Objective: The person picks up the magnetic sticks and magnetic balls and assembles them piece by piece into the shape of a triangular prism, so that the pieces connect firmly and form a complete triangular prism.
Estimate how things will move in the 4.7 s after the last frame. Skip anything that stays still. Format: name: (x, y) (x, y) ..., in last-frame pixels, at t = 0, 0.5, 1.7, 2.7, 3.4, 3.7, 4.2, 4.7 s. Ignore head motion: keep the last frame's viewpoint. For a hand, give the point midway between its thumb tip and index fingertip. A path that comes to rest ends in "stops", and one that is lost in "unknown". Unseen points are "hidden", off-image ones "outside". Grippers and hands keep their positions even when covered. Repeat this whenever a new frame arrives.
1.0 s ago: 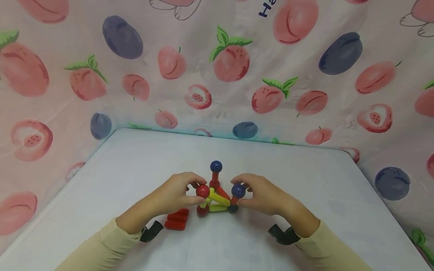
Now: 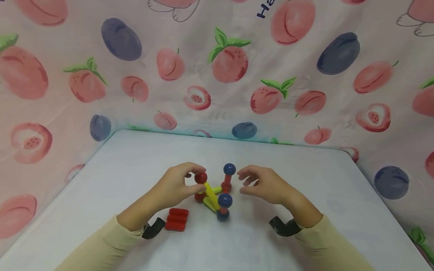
magnetic stick-and-ball structure: (216, 193) (218, 190) (214, 181) stops
long yellow magnetic stick: (212, 196) (215, 199) (208, 175) stops
long peach magnetic stick: hidden hidden hidden hidden (273, 194) (272, 196) (270, 202) (267, 198)
left hand: (207, 181) (230, 199) (202, 176) stops
right hand: (238, 183) (229, 167) (228, 182) (248, 175) (271, 192) (271, 195) (268, 201) (262, 194)

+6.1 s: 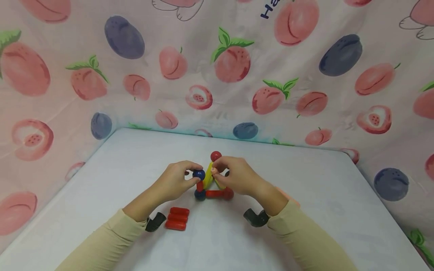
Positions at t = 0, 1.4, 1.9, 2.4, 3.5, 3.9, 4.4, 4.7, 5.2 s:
long yellow magnetic stick: (208, 175) (208, 175) (208, 175) (208, 175) (215, 170) (216, 171) (218, 167) (218, 168) (218, 171)
long peach magnetic stick: (218, 178) (213, 181) (212, 181) (211, 182) (213, 185) (209, 183) (208, 177) (207, 173) (205, 167)
left hand: (202, 174) (204, 175) (204, 175) (204, 176) (203, 169) (202, 165) (222, 183) (225, 184) (214, 181)
right hand: (213, 172) (210, 179) (210, 181) (211, 182) (223, 187) (222, 183) (230, 159) (227, 161) (227, 168)

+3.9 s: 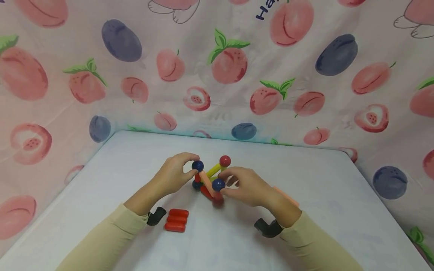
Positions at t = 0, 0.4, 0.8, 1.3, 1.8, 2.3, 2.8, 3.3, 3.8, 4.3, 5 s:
long yellow magnetic stick: (214, 172) (215, 168) (216, 169) (216, 172) (220, 174) stops
long peach magnetic stick: (207, 184) (206, 178) (205, 174) (203, 168) (211, 173) stops
long peach magnetic stick: (287, 196) hidden hidden hidden hidden hidden hidden hidden (279, 193) (272, 195) (247, 170)
left hand: (201, 166) (220, 184) (223, 185) (212, 182) (205, 173) (207, 175) unknown
right hand: (221, 184) (228, 160) (225, 162) (225, 169) (226, 179) (232, 175) (233, 175) (265, 180) (274, 189) (268, 191) (243, 169)

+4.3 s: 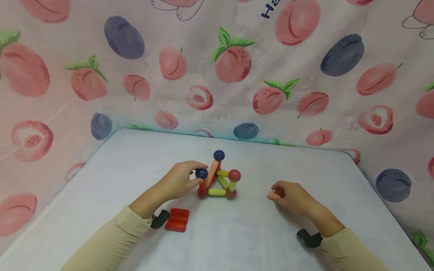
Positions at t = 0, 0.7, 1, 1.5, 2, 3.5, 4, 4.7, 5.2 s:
long peach magnetic stick: (274, 196) (250, 171) (233, 168) (220, 174) (218, 178) (220, 185) stops
left hand: (207, 174) (207, 174) (207, 174) (207, 174) (207, 174) (210, 174) (206, 174) (185, 203) (183, 209)
right hand: (270, 192) (246, 169) (231, 166) (217, 171) (215, 176) (231, 178) stops

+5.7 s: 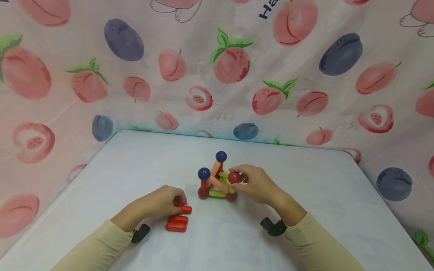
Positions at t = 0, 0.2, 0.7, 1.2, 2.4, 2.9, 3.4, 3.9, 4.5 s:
long peach magnetic stick: (219, 184) (219, 184) (219, 184) (219, 184) (215, 184) (210, 184) hidden hidden hidden
short red magnetic stick: (183, 209) (186, 197) (212, 173) (219, 176) (216, 174) (212, 174) hidden hidden (210, 165)
left hand: (185, 209) (188, 197) (214, 175) (222, 178) (208, 169) (206, 163) (227, 179) (230, 183) (214, 180)
right hand: (230, 179) (230, 179) (231, 178) (231, 178) (231, 181) (234, 176) (233, 159) (226, 159) (232, 168)

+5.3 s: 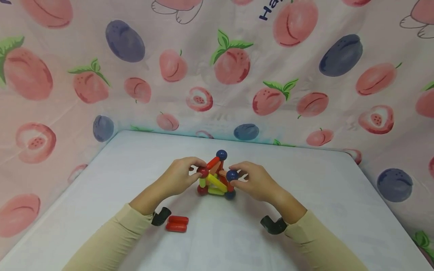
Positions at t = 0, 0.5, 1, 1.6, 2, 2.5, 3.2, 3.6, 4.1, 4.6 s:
short red magnetic stick: (178, 220) (178, 220) (178, 220) (180, 218) (184, 211) (206, 177) (217, 174) (217, 173) (218, 174) (213, 173)
left hand: (206, 172) (197, 174) (180, 205) (180, 216) (187, 211) (206, 179) (219, 175) (218, 176) (216, 173) (207, 166)

